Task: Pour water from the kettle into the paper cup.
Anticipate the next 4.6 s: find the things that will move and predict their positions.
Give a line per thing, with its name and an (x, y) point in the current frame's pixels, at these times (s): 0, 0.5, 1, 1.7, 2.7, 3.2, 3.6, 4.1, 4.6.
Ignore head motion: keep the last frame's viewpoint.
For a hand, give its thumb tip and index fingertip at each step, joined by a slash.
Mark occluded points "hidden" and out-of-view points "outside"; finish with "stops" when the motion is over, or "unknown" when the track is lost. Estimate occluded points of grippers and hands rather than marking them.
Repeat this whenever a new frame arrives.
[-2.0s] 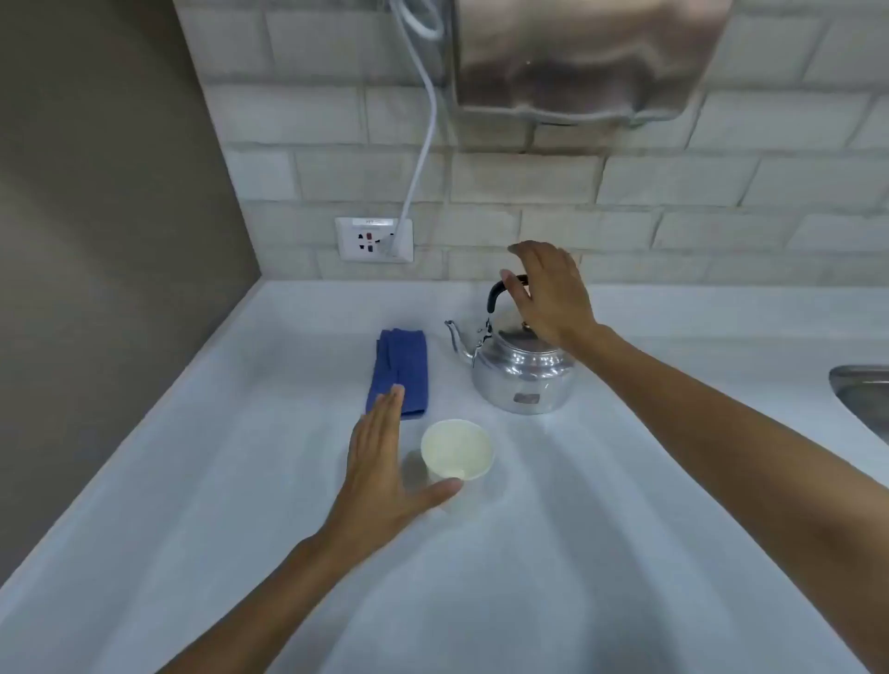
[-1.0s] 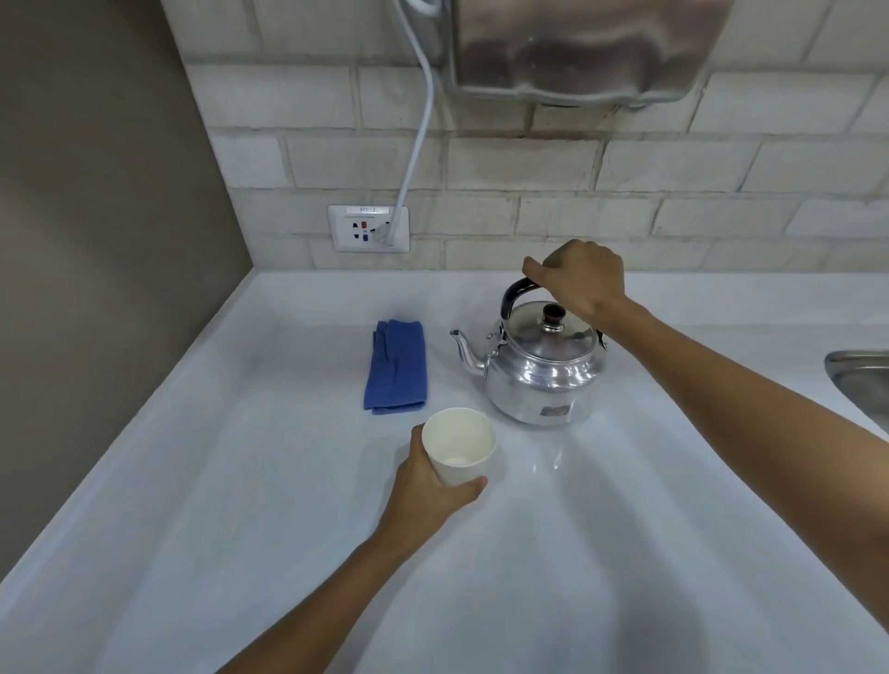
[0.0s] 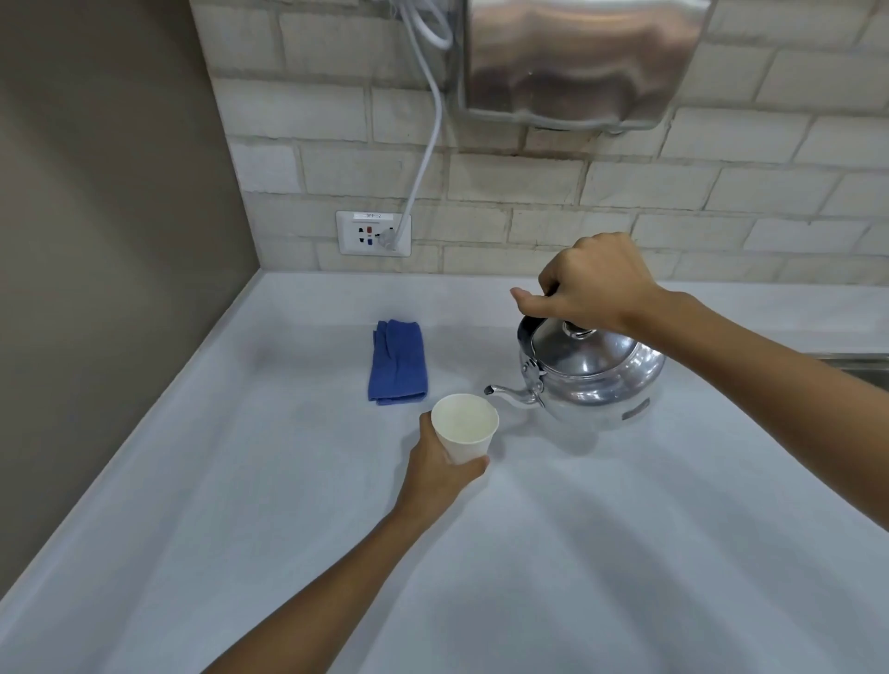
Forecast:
silver kettle with black handle: (590, 364) (584, 362) (587, 352) (602, 349) (617, 344) (619, 343) (616, 345) (611, 352) (582, 383)
right hand: (519, 289)/(577, 303) (502, 291)/(561, 302) (501, 284)/(562, 293) (510, 279)/(574, 291) (524, 274)/(583, 282) (525, 271)/(585, 280) (522, 273)/(582, 282) (520, 274)/(581, 283) (544, 270)/(594, 299)

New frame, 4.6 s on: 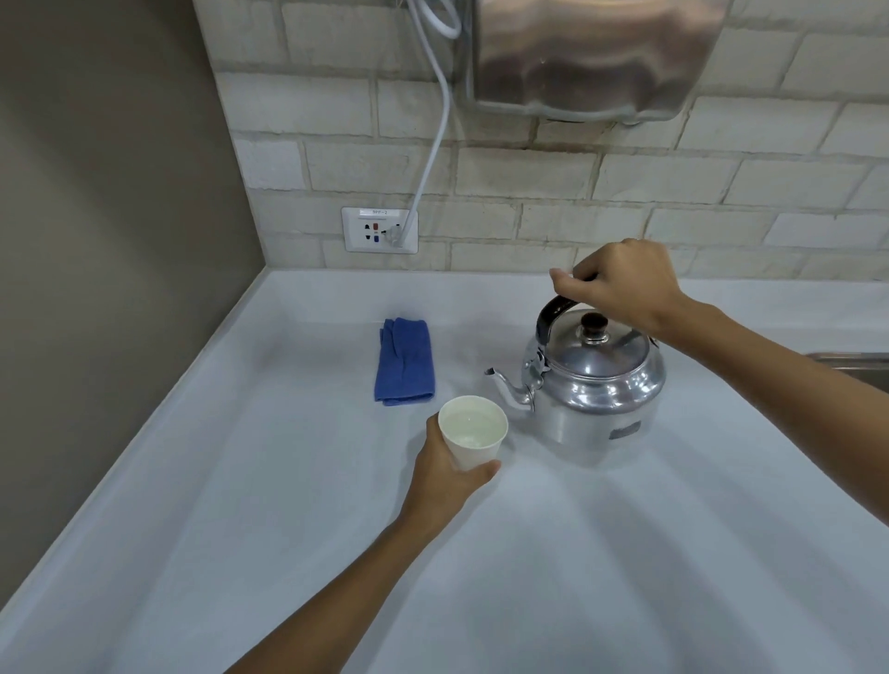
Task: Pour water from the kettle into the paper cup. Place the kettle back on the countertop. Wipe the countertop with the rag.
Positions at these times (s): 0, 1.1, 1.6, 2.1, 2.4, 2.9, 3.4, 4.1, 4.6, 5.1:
silver kettle with black handle: (594, 386) (529, 348) stops
folded blue rag: (406, 361) (406, 361) (406, 361) (409, 358) (410, 364) (405, 441) (402, 451) (366, 581) (405, 592) (455, 590)
left hand: (502, 463)/(456, 412) (501, 464)/(458, 413) (451, 483)/(410, 407) (425, 350)/(412, 331) (421, 341)/(403, 323) (424, 431)/(441, 397) (413, 429)/(413, 394) (375, 548)/(375, 497) (416, 558)/(408, 526) (479, 582)/(453, 524)
right hand: (556, 270)/(608, 299) (523, 260)/(548, 272) (538, 333)/(556, 314) (526, 445)/(547, 415) stops

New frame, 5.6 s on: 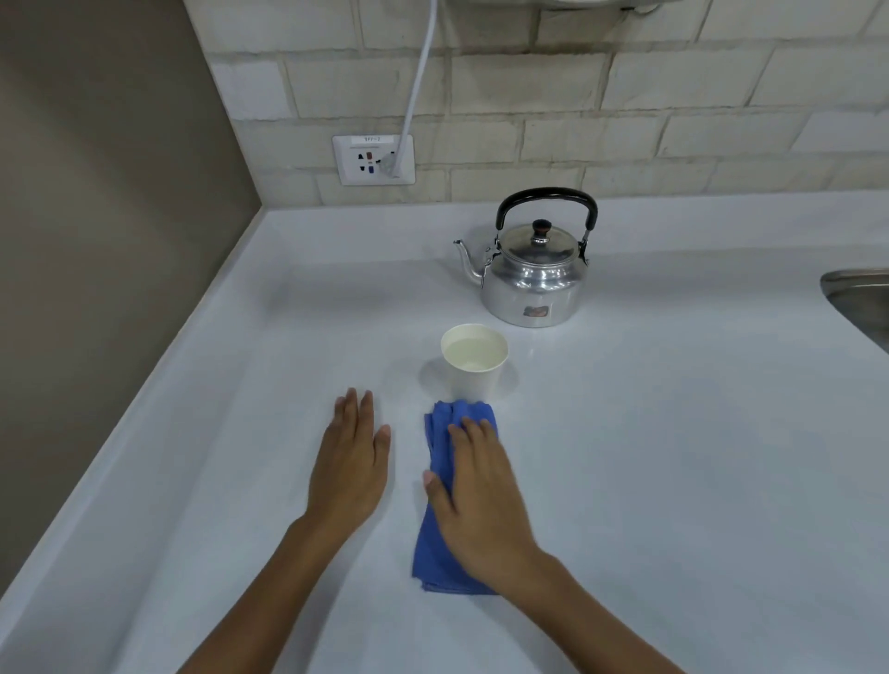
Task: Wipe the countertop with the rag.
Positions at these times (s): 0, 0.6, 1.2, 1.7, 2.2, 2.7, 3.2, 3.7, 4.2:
folded blue rag: (457, 497) (619, 448) (585, 401) (552, 388) (636, 359) (627, 424) (547, 483) (557, 493) (448, 531)
left hand: (382, 424)/(361, 385) (386, 430)/(361, 392) (386, 430)/(364, 393) (389, 435)/(365, 394) (390, 435)/(365, 393) (390, 435)/(366, 395) (387, 431)/(368, 395) (587, 443)/(570, 394) (476, 507)/(471, 464)
right hand: (430, 465)/(450, 416) (612, 432)/(618, 395) (563, 382)/(574, 348) (530, 376)/(526, 341) (622, 347)/(619, 322) (617, 419)/(607, 380) (525, 475)/(525, 432) (587, 378)/(593, 350) (586, 382)/(590, 353)

